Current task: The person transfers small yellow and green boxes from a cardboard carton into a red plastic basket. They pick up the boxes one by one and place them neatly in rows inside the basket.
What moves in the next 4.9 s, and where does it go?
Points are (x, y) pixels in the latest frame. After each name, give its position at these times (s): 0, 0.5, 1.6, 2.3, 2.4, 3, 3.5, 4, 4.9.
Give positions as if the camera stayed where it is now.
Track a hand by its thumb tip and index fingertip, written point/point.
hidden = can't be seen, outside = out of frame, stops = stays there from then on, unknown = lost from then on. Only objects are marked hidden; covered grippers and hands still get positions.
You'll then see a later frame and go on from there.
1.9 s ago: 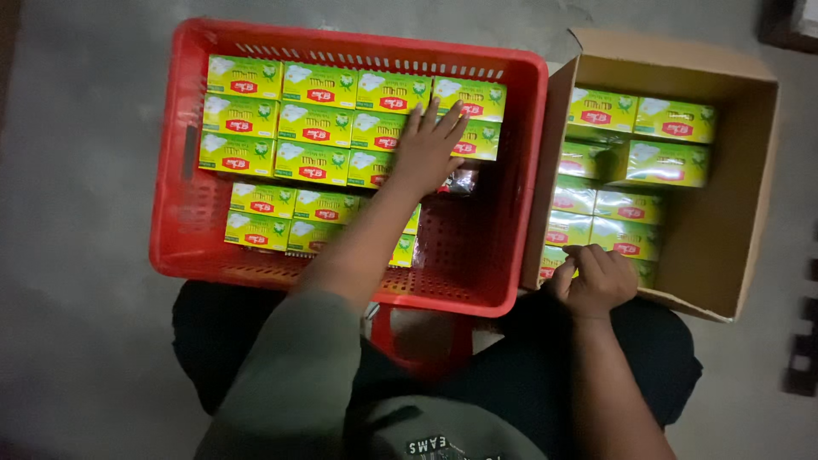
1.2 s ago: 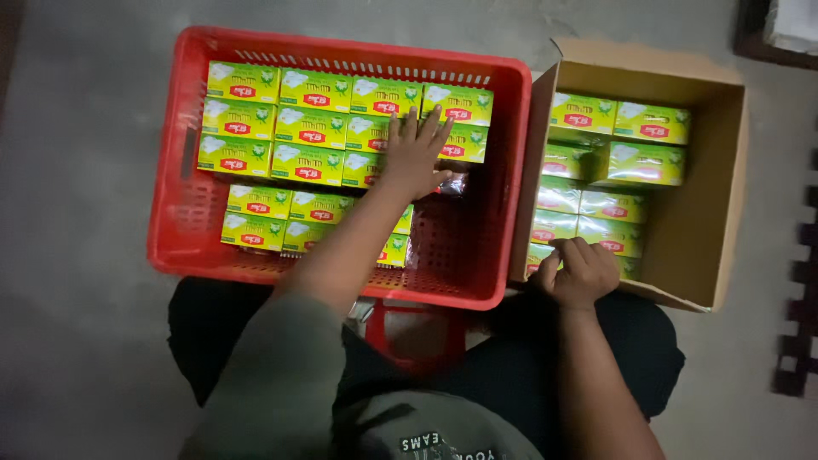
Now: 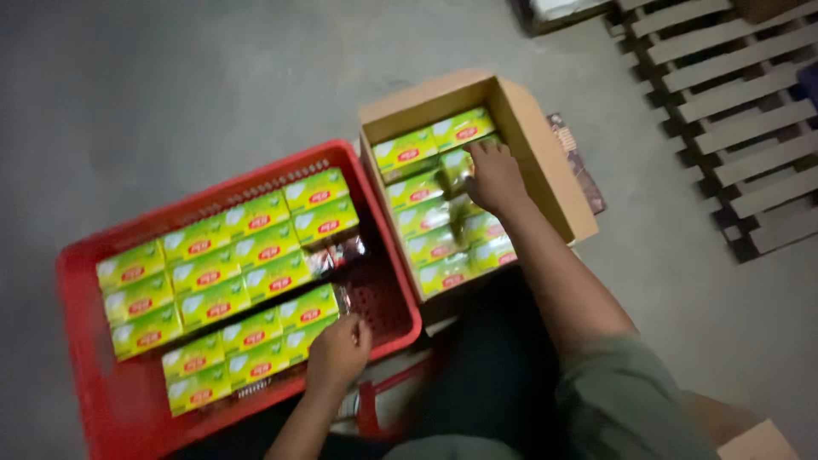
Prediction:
yellow and green box: (468, 164) (468, 163) (386, 313) (322, 306) (323, 286) (339, 253) (338, 253) stops
left hand: (363, 326)/(359, 338) (361, 325)/(357, 337) (367, 356)/(324, 311) (316, 340)/(285, 303) (319, 320)/(287, 284) (334, 276)/(308, 248) (331, 276)/(303, 251) (332, 280)/(318, 244) (359, 330)/(360, 323)
right hand: (469, 179)/(466, 148) (487, 185)/(482, 146) (422, 331)/(399, 284) (452, 262)/(451, 245) (450, 266)/(443, 260) (456, 259)/(455, 259) (457, 259)/(455, 260) (456, 261)/(454, 258) (444, 263)/(440, 258)

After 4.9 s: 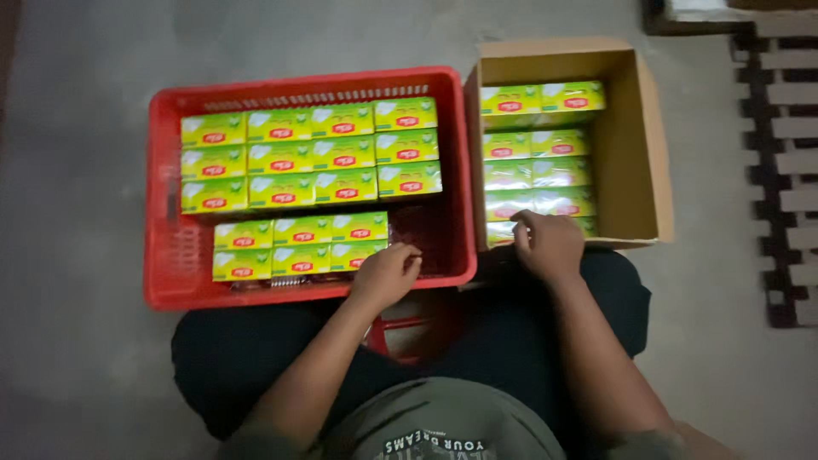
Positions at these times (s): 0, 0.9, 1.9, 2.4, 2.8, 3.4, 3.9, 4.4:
yellow and green box: (511, 100) (508, 105) (510, 134) (513, 175) (399, 269) (251, 266) (226, 241) (231, 228)
left hand: (418, 262)/(418, 257) (410, 257)/(401, 267) (414, 252)/(409, 266) (424, 259)/(421, 257) (399, 296)/(379, 242) (242, 294)/(225, 251) (211, 259)/(200, 220) (233, 230)/(226, 225)
right hand: (520, 226)/(515, 222) (499, 152)/(512, 128) (519, 160)/(533, 120) (517, 205)/(547, 159) (434, 294)/(424, 243) (484, 236)/(495, 197) (494, 230)/(510, 200) (493, 228)/(507, 205)

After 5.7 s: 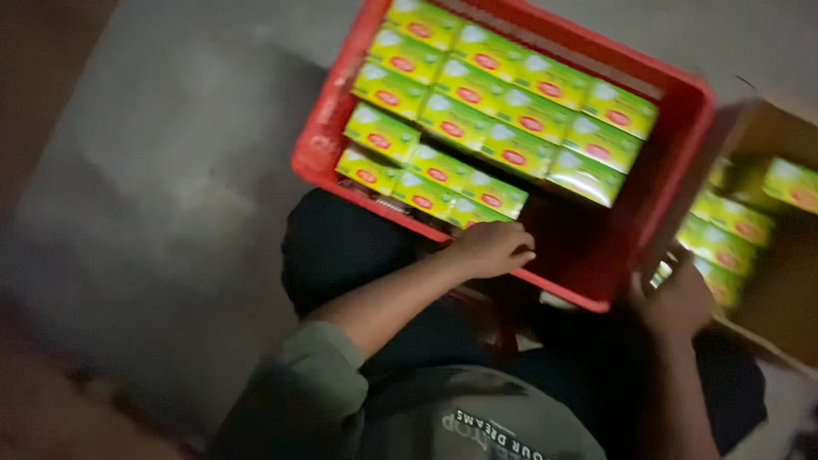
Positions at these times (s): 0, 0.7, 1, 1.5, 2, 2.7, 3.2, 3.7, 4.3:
yellow and green box: (794, 185) (794, 185) (794, 185) (790, 186) (776, 201) (672, 273) (513, 290) (369, 168) (371, 167)
left hand: (533, 256)/(530, 251) (534, 247)/(517, 248) (525, 245)/(511, 253) (512, 246)/(497, 253) (523, 245)/(507, 252) (558, 273)/(576, 244) (470, 301)/(503, 259) (343, 185)/(348, 142) (355, 178)/(360, 142)
right hand: (635, 271)/(671, 249) (651, 271)/(681, 247) (759, 244)/(771, 223) (748, 220)/outside (765, 225)/outside (679, 313)/(747, 280) (525, 328)/(553, 275) (670, 292)/(717, 266) (668, 295)/(705, 262)

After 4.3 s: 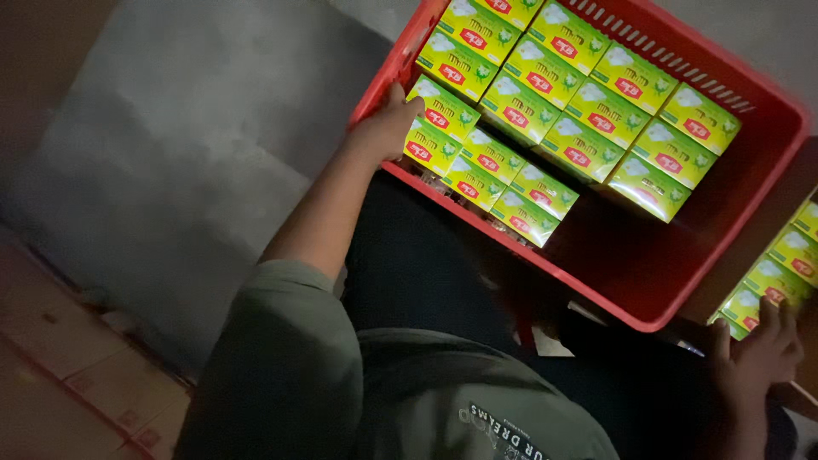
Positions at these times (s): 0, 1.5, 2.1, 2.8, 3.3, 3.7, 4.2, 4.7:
left hand: (408, 152)/(420, 115) (419, 129)/(446, 97) (409, 124)/(434, 108) (414, 137)/(441, 100) (567, 247)/(550, 243) (576, 250)/(565, 240) (576, 244)/(561, 245) (565, 235)/(550, 242)
right hand: (719, 327)/(767, 299) (720, 323)/(763, 296) (721, 321)/(763, 293) (719, 322)/(760, 292) (710, 318)/(718, 296) (721, 320)/(727, 308) (795, 280)/outside (757, 246)/(773, 215)

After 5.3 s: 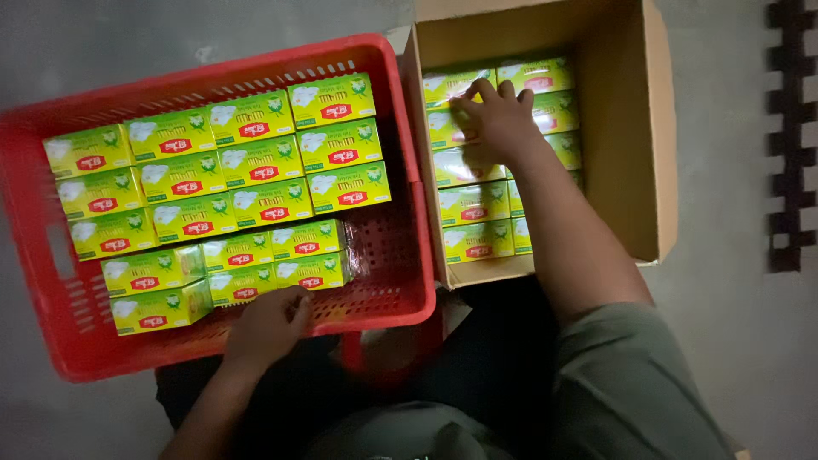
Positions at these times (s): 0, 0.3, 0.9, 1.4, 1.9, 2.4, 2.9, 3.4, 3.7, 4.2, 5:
yellow and green box: (460, 125) (459, 126) (459, 129) (459, 129) (466, 129) (494, 203) (381, 351) (280, 398) (208, 307) (216, 269) (217, 263)
left hand: (308, 299)/(306, 312) (307, 297)/(305, 313) (305, 299)/(307, 304) (306, 298)/(303, 314) (305, 297)/(312, 306) (304, 311)/(310, 310) (332, 400)/(283, 333) (261, 417)/(238, 374) (199, 337)/(171, 289) (208, 294)/(178, 251) (196, 286)/(199, 252)
right hand: (471, 150)/(451, 107) (469, 153)/(455, 113) (464, 150)/(454, 109) (471, 153)/(458, 108) (476, 160)/(480, 110) (514, 236)/(524, 177) (411, 376)/(418, 326) (340, 417)/(306, 370) (433, 315)/(467, 239) (444, 315)/(467, 244) (459, 297)/(486, 226)

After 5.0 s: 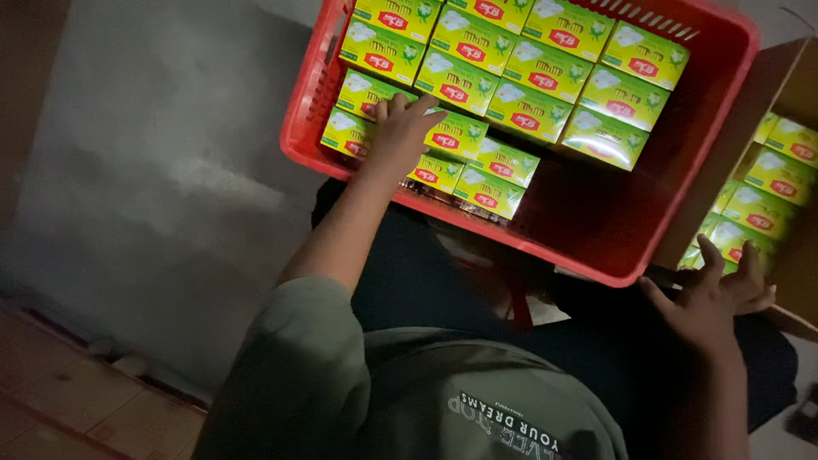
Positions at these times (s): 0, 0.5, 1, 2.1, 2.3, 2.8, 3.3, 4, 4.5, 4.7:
yellow and green box: (725, 197) (725, 197) (725, 197) (725, 197) (725, 197) (725, 197) (730, 160) (777, 174) outside (774, 267)
left hand: (417, 141)/(445, 113) (416, 141)/(440, 114) (421, 148)/(440, 115) (547, 230)/(537, 224) (551, 233)/(540, 224) (544, 225)/(541, 225) (540, 221)/(537, 225) (543, 224)/(535, 227) (550, 229)/(533, 240) (559, 235)/(541, 234)
right hand: (642, 285)/(701, 240) (642, 286)/(706, 239) (646, 283)/(696, 240) (655, 287)/(684, 246) (681, 279)/(685, 272) (686, 229)/(702, 179) (720, 182)/(707, 157) (741, 203)/(791, 171) (802, 285)/outside (734, 299)/(815, 268)

